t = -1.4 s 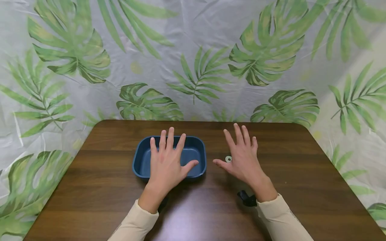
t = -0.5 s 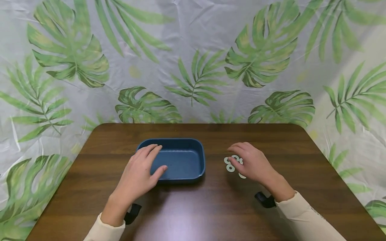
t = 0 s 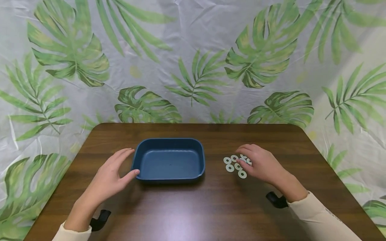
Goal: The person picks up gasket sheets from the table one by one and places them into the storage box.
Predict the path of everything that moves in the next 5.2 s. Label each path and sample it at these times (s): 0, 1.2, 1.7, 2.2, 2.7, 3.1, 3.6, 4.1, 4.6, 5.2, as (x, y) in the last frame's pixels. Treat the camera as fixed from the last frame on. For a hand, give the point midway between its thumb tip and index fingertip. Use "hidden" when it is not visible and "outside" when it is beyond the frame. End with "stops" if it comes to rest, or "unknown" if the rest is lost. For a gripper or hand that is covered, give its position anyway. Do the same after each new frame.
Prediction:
right hand: (238, 157) (257, 153) (257, 154) (257, 161) (255, 171) stops

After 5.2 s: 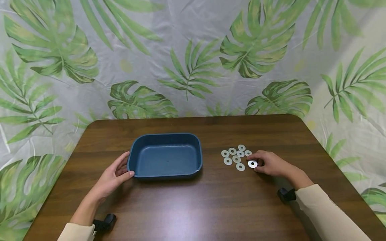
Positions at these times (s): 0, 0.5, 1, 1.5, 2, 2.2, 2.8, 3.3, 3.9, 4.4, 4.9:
round silver gasket washer: (253, 163) (252, 159) (240, 146) (226, 142) (218, 138) (212, 136) (191, 138) (175, 142) (173, 145) (175, 158) (175, 158)
right hand: (252, 164) (252, 160) (240, 147) (227, 143) (218, 139) (213, 136) (193, 139) (177, 143) (175, 146) (181, 142) (204, 141)

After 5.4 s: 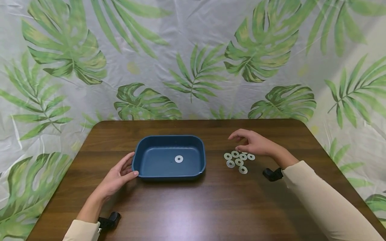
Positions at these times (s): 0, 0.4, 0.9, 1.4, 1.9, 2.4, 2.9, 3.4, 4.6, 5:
round silver gasket washer: (251, 157) (251, 157) (251, 157) (251, 157) (251, 157) (251, 156) (251, 155) (252, 157) (244, 146) (232, 143)
right hand: (234, 144) (249, 150) (255, 155) (254, 157) (253, 157) (253, 156) (252, 156) (253, 156) (245, 148) (232, 144)

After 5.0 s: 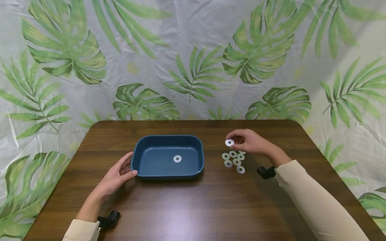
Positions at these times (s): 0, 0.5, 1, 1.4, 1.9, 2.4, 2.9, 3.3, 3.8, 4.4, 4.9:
round silver gasket washer: (230, 143) (208, 136) (188, 134) (171, 139) (166, 142) (168, 162) stops
right hand: (230, 143) (210, 138) (189, 136) (173, 140) (169, 142) (173, 143) (183, 141) (198, 138) (221, 136) (243, 145) (245, 149)

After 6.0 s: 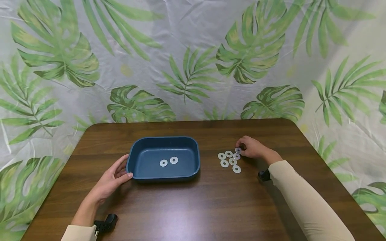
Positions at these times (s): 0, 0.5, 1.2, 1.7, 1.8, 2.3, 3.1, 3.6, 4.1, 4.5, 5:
round silver gasket washer: (238, 150) (240, 149) (240, 149) (233, 143) (231, 142) (218, 142) (197, 141) (187, 142) (188, 163) stops
right hand: (241, 150) (241, 149) (241, 149) (235, 144) (233, 143) (220, 142) (198, 142) (189, 143) (191, 141) (196, 143) (218, 141)

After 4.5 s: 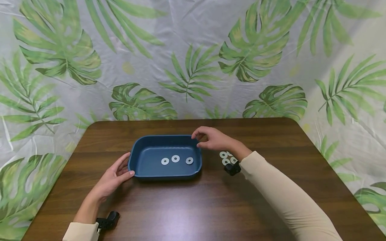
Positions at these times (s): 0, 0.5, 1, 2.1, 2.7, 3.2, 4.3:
right hand: (198, 142) (220, 140) (234, 141) (241, 152) stops

